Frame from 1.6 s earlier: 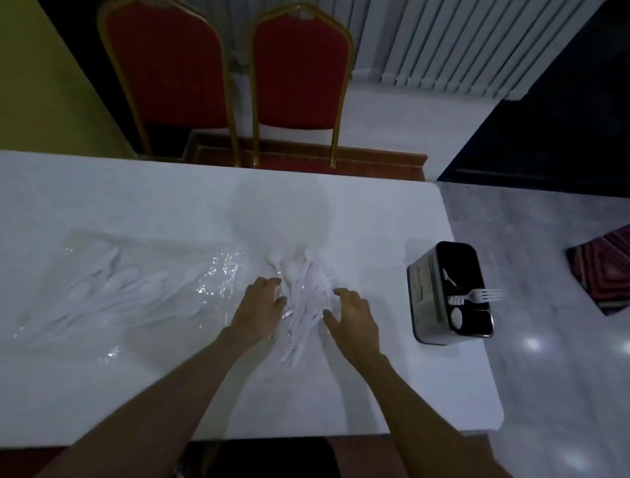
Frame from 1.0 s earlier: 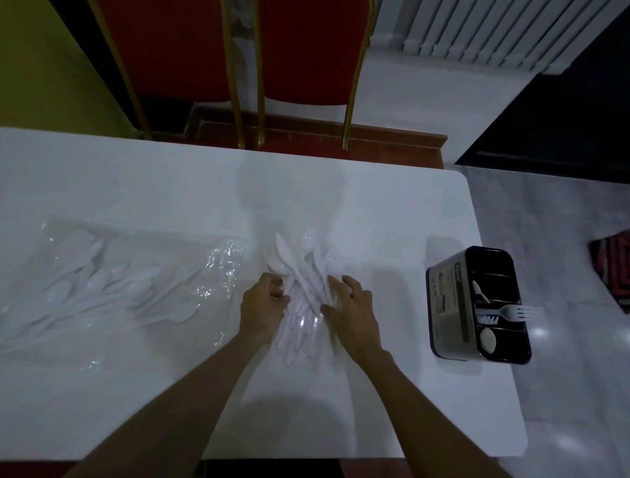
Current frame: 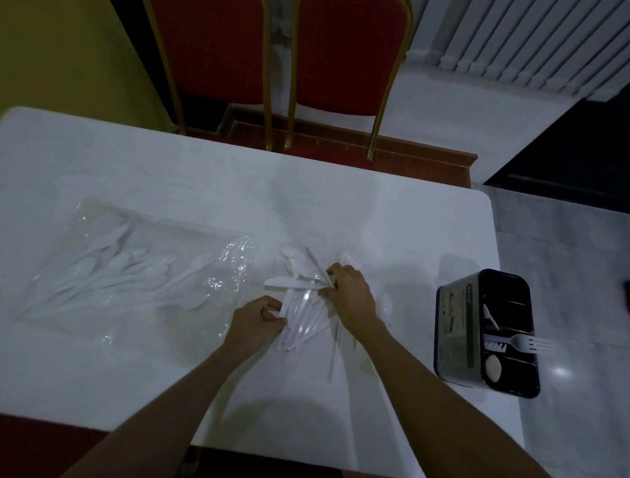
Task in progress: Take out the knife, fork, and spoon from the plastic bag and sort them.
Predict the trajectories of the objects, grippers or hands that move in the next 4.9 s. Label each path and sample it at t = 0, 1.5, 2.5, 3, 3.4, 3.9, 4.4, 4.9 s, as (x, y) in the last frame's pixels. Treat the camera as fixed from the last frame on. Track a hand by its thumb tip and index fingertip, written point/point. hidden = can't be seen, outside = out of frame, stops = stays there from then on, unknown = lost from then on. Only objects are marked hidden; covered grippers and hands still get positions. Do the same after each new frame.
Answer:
bunch of white plastic knives: (310, 281) (364, 279) (359, 287) (359, 291) (363, 289) (361, 296) (404, 264) (582, 290)
bunch of white plastic knives: hidden hidden hidden hidden (279, 328) (285, 320) (325, 247) (517, 240)
left hand: (283, 321)/(282, 312) (273, 294)/(275, 290) (307, 312)/(285, 302) (286, 312)/(282, 311) (283, 322)/(278, 322) (286, 325)/(281, 332) (329, 276)/(324, 277) (532, 271)/(539, 264)
right hand: (322, 290)/(329, 277) (349, 290)/(349, 290) (343, 301)/(346, 299) (342, 304)/(346, 303) (346, 302)/(348, 299) (345, 312)/(348, 310) (383, 278)/(394, 282) (556, 301)/(563, 304)

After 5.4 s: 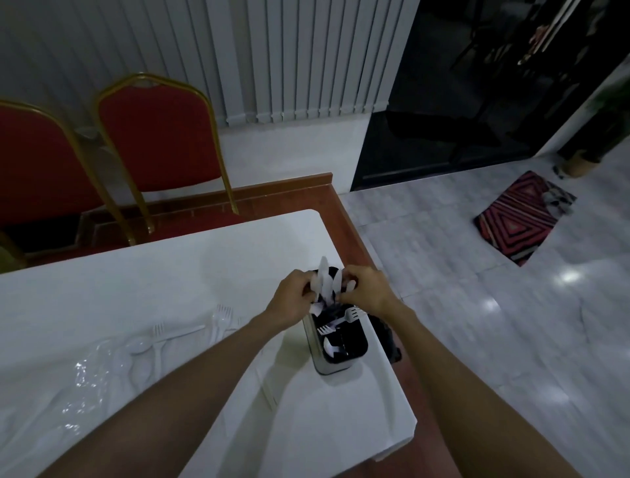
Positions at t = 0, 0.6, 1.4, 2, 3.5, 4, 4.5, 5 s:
bunch of white plastic knives: (338, 286) (332, 288) (324, 291) stops
bunch of white plastic knives: (322, 281) (318, 287) (312, 296) stops
bunch of white plastic knives: hidden hidden (185, 379) (180, 374) (111, 381) (140, 373) stops
bunch of white plastic knives: hidden hidden (178, 385) (178, 385) (148, 408) (176, 407) (189, 390) (191, 374)
bunch of white plastic forks: hidden hidden (219, 337) (229, 338) (245, 331) stops
bunch of white plastic spoons: hidden hidden (247, 341) (259, 354) stops
left hand: (310, 294)/(315, 293) (221, 303)/(235, 289) (174, 393)/(172, 401) (174, 399)/(173, 387) (123, 399)/(119, 405) (148, 394)/(140, 403) stops
right hand: (339, 301)/(341, 287) (280, 275)/(270, 268) (245, 353)/(252, 351) (225, 371)/(238, 368) (160, 389)/(175, 385) (183, 391)/(193, 388) (198, 386)/(201, 379) (196, 376)/(210, 367)

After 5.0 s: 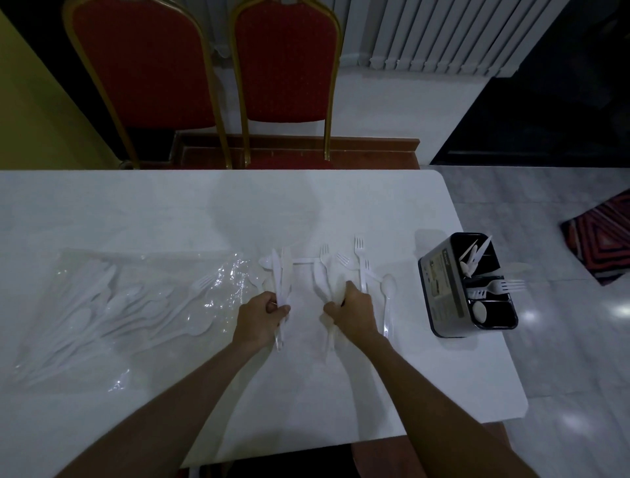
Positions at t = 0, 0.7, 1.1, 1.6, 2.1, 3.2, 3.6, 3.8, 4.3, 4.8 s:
bunch of white plastic knives: (282, 286) (281, 287) (315, 253) (438, 202) (473, 230) (477, 255) stops
bunch of white plastic knives: (330, 301) (342, 305) (381, 266) (586, 217) (500, 243) (487, 253) stops
bunch of white plastic forks: (362, 268) (362, 268) (362, 268) (362, 268) (362, 268) (362, 268) (362, 268) (362, 268) (363, 271) (354, 257)
bunch of white plastic spoons: (388, 304) (388, 304) (388, 304) (388, 304) (388, 304) (388, 304) (388, 304) (387, 290) (344, 303) (344, 303)
left hand: (287, 307)/(282, 312) (285, 309)/(279, 314) (318, 278)/(316, 277) (464, 228)/(454, 225) (490, 255)/(486, 247) (376, 251)/(381, 247) (293, 307)/(285, 304) (290, 310)/(281, 307) (294, 305)/(286, 304) (319, 269)/(312, 277)
right hand: (326, 304)/(340, 300) (337, 312)/(348, 316) (363, 285)/(370, 283) (562, 233)/(564, 225) (496, 263)/(506, 259) (439, 247)/(429, 239) (386, 312)/(399, 307) (384, 311)/(390, 308) (366, 289)/(374, 287) (350, 262)/(358, 260)

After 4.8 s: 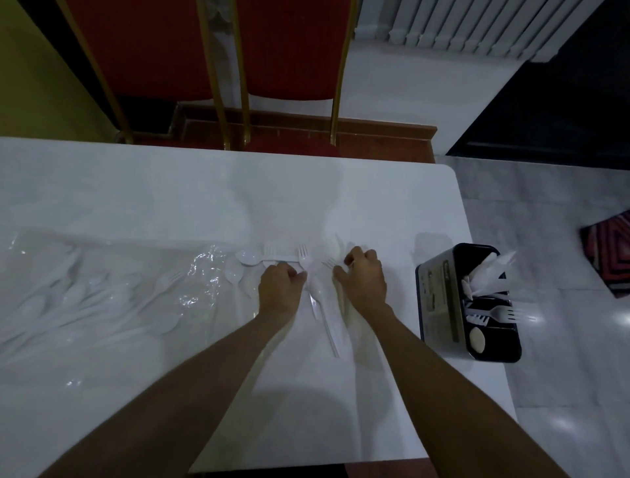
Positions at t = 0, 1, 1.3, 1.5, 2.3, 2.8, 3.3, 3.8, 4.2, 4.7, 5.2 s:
bunch of white plastic forks: (276, 266) (276, 268) (274, 276) (282, 300) (389, 242) (454, 270) (470, 301) (480, 306) (488, 309) stops
bunch of white plastic forks: (345, 258) (354, 294) (355, 295) (354, 295) (513, 249) (562, 290) (498, 303) (504, 307) (509, 309) stops
bunch of white plastic spoons: (239, 286) (239, 286) (239, 286) (239, 286) (239, 286) (239, 286) (239, 286) (239, 286) (240, 294) (250, 293) (240, 296)
bunch of white plastic spoons: (325, 315) (325, 315) (325, 315) (325, 315) (325, 315) (325, 315) (325, 315) (333, 311) (340, 307) (302, 275) (275, 274)
left hand: (302, 271)/(295, 279) (280, 281)/(276, 285) (275, 284)/(267, 285) (286, 297)/(277, 301) (404, 266)/(401, 258) (470, 281)/(470, 275) (471, 305)/(487, 295) (405, 291)/(415, 277) (254, 322)/(240, 316) (258, 311)/(243, 315) (236, 313)/(232, 325)
right hand: (338, 265)/(348, 263) (346, 310)/(361, 313) (343, 307)/(359, 312) (347, 305)/(353, 309) (487, 276)/(502, 273) (559, 308)/(554, 303) (506, 334)/(506, 302) (490, 293)/(504, 279) (330, 318)/(343, 314) (310, 294)/(317, 295) (297, 278)/(296, 274)

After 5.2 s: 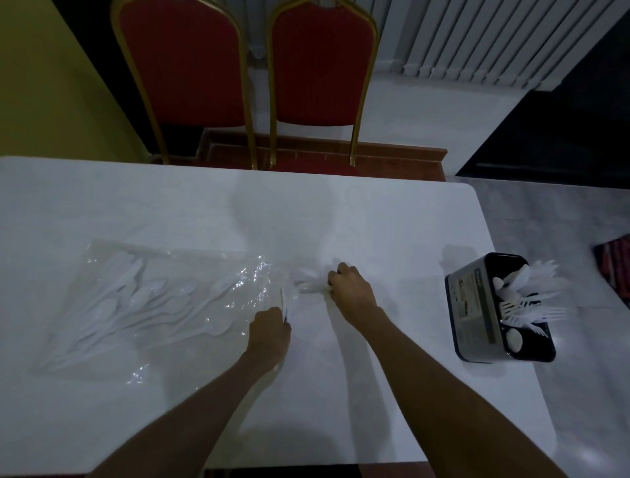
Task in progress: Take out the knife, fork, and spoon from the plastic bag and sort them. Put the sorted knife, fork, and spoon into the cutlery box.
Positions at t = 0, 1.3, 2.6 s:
bunch of white plastic spoons: (286, 301) (560, 319) (561, 357)
bunch of white plastic spoons: (317, 281) (573, 342) (589, 362)
left hand: (283, 317)/(281, 328) (538, 340)/(533, 340) (275, 343)/(255, 330)
right hand: (338, 286)/(335, 281) (544, 355)/(562, 358) (372, 317)/(368, 310)

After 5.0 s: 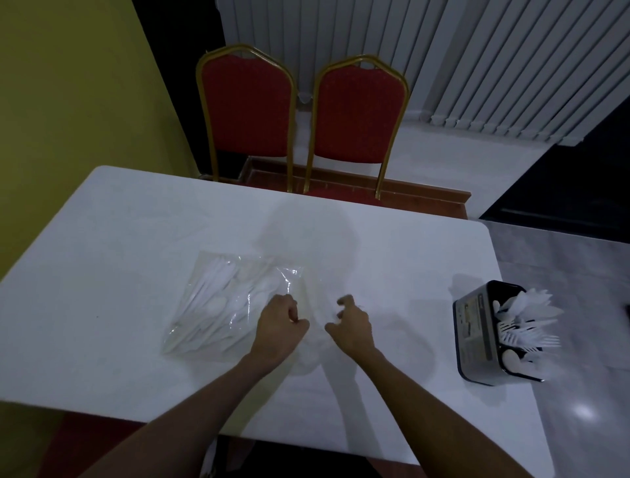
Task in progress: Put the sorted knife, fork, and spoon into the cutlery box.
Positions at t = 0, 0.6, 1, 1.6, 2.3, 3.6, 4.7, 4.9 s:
clear plastic bag: (251, 310) (261, 306) (270, 308) (272, 316) (284, 321) (269, 307) (269, 316) (269, 318)
bunch of mixed white plastic cutlery: (222, 307) (211, 296) (215, 293) (236, 306) (284, 311) (320, 314) (353, 312) (356, 313)
left hand: (300, 323)/(295, 321) (267, 279)/(281, 249) (298, 281)/(314, 263) (192, 300)/(188, 310) (268, 286)/(266, 282) (239, 277)/(229, 269) stops
right hand: (326, 324)/(335, 310) (351, 307)/(353, 295) (328, 312)/(336, 273) (325, 306)/(309, 317) (294, 318)/(297, 336) (329, 321)/(331, 318) (328, 326)/(337, 334) (332, 319)/(355, 311)

